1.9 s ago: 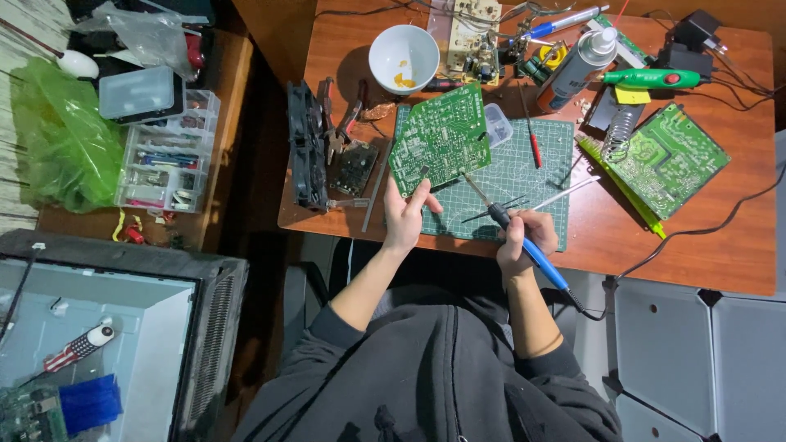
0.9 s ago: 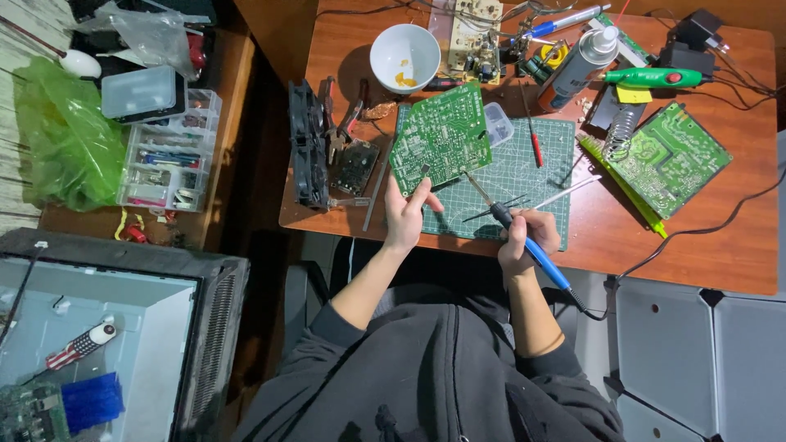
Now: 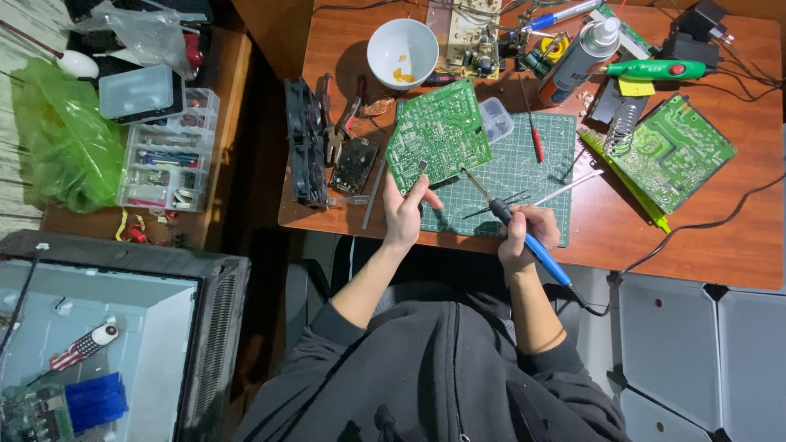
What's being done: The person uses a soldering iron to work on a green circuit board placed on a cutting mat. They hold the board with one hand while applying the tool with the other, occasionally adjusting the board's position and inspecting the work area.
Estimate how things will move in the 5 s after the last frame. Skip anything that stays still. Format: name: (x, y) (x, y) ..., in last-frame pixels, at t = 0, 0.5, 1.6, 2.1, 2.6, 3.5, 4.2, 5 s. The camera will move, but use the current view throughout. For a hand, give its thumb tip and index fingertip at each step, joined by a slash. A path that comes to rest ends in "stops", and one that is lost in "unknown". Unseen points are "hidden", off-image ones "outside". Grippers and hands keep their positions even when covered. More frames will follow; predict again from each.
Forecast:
right hand: (520, 210)/(516, 216) (519, 211)/(515, 216) (521, 212)/(518, 217) (528, 214)/(523, 215) (536, 217)/(528, 211) (533, 214)/(526, 212) (526, 217)/(520, 215) (516, 212)/(511, 211)

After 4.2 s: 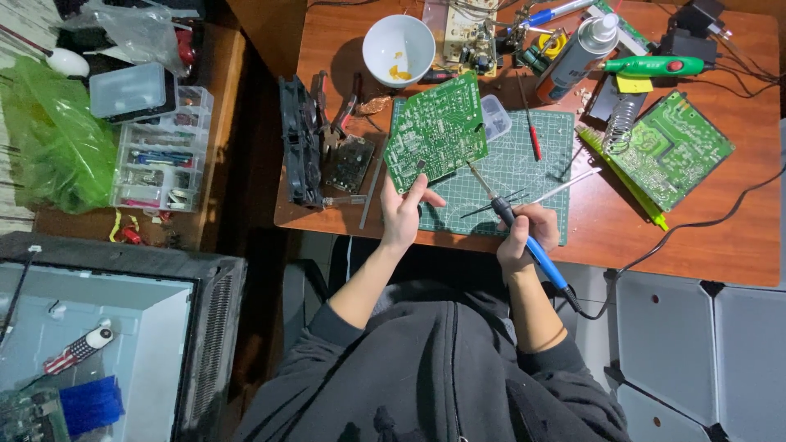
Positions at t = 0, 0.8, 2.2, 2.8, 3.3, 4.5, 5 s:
blue-handled soldering iron: (522, 231) (516, 229) (513, 228) (515, 216) stops
right hand: (524, 218)/(519, 215) (514, 212)/(510, 211) (504, 211)/(512, 211) (496, 201)/(515, 192) (511, 213)/(516, 199) (505, 210)/(506, 202) (506, 210)/(507, 201)

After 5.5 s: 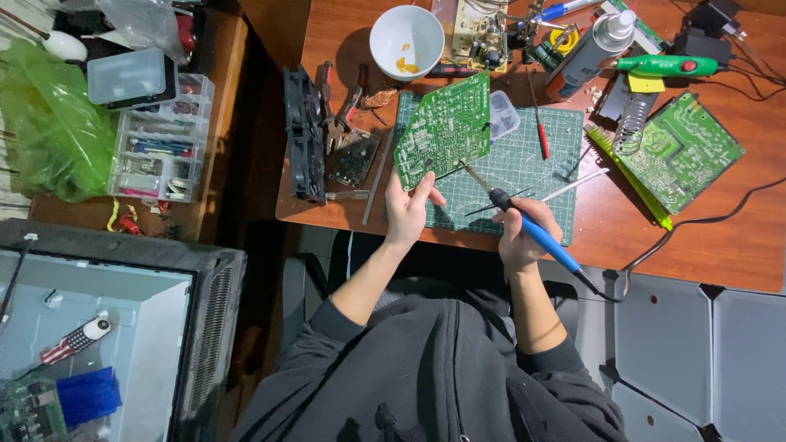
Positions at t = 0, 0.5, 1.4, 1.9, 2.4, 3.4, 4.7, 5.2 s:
blue-handled soldering iron: (523, 220) (522, 220) (525, 222) (529, 224) (528, 220) (527, 219) (527, 220) (542, 224)
right hand: (512, 209)/(512, 201) (512, 207)/(513, 200) (516, 211)/(514, 203) (523, 212)/(519, 204) (522, 207)/(519, 199) (518, 208)/(516, 201) (520, 209)/(518, 201) (546, 223)/(534, 202)

